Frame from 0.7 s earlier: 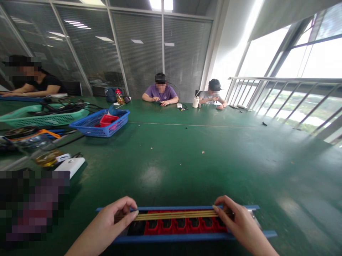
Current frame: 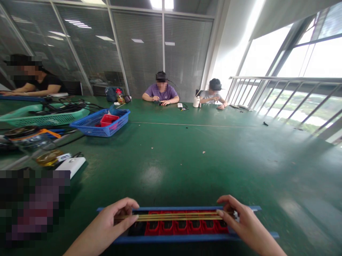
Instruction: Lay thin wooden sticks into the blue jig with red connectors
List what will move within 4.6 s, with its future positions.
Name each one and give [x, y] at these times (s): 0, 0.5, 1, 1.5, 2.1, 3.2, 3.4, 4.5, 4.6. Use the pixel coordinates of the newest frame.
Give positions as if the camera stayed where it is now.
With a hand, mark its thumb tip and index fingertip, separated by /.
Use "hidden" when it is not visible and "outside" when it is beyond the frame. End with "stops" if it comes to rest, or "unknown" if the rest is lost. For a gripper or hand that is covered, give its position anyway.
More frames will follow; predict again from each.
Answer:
thin wooden stick: [177, 214] [177, 210] [208, 182] [174, 180] [171, 182] stops
thin wooden stick: [177, 217] [177, 217] [177, 217] [177, 217] [177, 217] [172, 177] [172, 180] stops
thin wooden stick: [177, 219] [177, 219] [177, 219] [177, 219] [177, 219] [177, 219] [177, 219] [167, 188] [169, 185]
left hand: [137, 215]/[138, 213] [137, 211]/[138, 214] [136, 211]/[138, 212] [129, 213]/[132, 215] [130, 217]/[129, 223] [143, 173]/[142, 178] [145, 176]/[147, 178] [129, 186]/[129, 190] [135, 185]/[136, 186]
right hand: [220, 211]/[219, 207] [222, 202]/[227, 209] [248, 174]/[251, 187] [206, 181]/[208, 183] [205, 183]/[205, 183] [204, 184]/[198, 178] [204, 182]/[201, 182] [201, 181]/[200, 177] [201, 187]/[200, 182]

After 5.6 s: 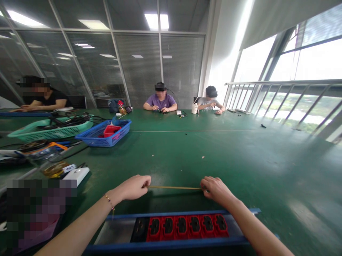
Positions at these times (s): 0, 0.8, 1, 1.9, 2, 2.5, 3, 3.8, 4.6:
thin wooden stick: [173, 188] [182, 220] [181, 220] [171, 221] [171, 221] [158, 208] [142, 184] [174, 182] [169, 181]
thin wooden stick: [173, 188] [182, 222] [180, 222] [169, 225] [169, 225] [169, 225] [169, 225] [169, 225] [189, 188]
thin wooden stick: [173, 188] [182, 225] [180, 224] [169, 228] stops
left hand: [145, 187]/[147, 189] [136, 221]/[140, 223] [136, 220]/[140, 222] [136, 217]/[134, 224] [134, 219]/[130, 228] [119, 201]/[119, 204] [103, 173]/[106, 174] [146, 182]/[146, 183] [135, 187]/[140, 184]
right hand: [207, 191]/[203, 189] [218, 226]/[215, 218] [218, 224]/[215, 218] [218, 221]/[213, 214] [218, 221]/[213, 214] [218, 220]/[214, 216] [218, 221]/[214, 218] [216, 226]/[214, 226] [222, 188]/[223, 191]

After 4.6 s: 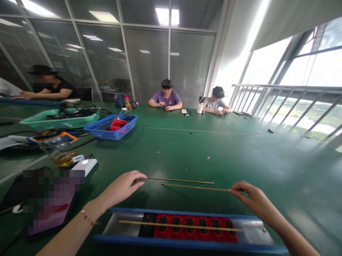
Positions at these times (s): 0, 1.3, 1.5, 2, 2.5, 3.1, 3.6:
thin wooden stick: [180, 181] [180, 181] [180, 181] [177, 181] [180, 189] [190, 223] [182, 218]
thin wooden stick: [198, 188] [175, 181] [175, 181] [176, 182] [179, 186] [190, 222] [183, 221]
thin wooden stick: [180, 226] [172, 188] [175, 184] [176, 182] [179, 187] [190, 225] [183, 225]
left hand: [144, 182]/[148, 180] [137, 182]/[137, 185] [145, 181]/[147, 182] [149, 177]/[154, 179] [144, 188]/[147, 189] [148, 216]/[149, 209] [146, 221]/[147, 212]
right hand: [231, 190]/[231, 193] [205, 181]/[202, 180] [204, 183]/[201, 182] [210, 185]/[202, 184] [221, 192]/[211, 190] [235, 224]/[226, 217] [232, 215]/[229, 218]

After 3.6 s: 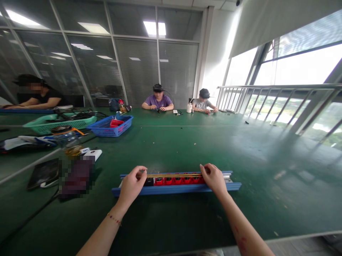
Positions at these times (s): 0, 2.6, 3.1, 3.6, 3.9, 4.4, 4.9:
left hand: [147, 172]/[148, 170] [161, 249]/[167, 246] unknown

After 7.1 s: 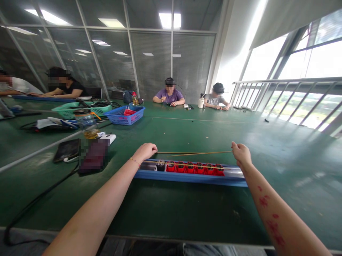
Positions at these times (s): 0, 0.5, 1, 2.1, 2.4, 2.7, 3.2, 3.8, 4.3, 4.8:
thin wooden stick: [180, 152] [180, 152] [180, 152] [180, 152] [180, 152] [180, 152] [180, 152] [185, 154] [184, 149] [191, 158]
thin wooden stick: hidden [184, 155] [183, 154] [187, 154] [187, 154] [187, 154] [187, 154] [186, 154] [184, 148] [191, 160]
thin wooden stick: [186, 165] [186, 165] [188, 165] [186, 155] [185, 155] [185, 155] [185, 155] [186, 155] [184, 148] [191, 161]
left hand: [158, 151]/[158, 153] [159, 145]/[160, 146] [158, 164]/[160, 165] [160, 154]/[161, 153] [159, 151]/[159, 151] [154, 152]/[154, 154] [158, 154]/[162, 151] [159, 152]/[161, 153] [158, 147]/[161, 150] [166, 154]/[168, 152]

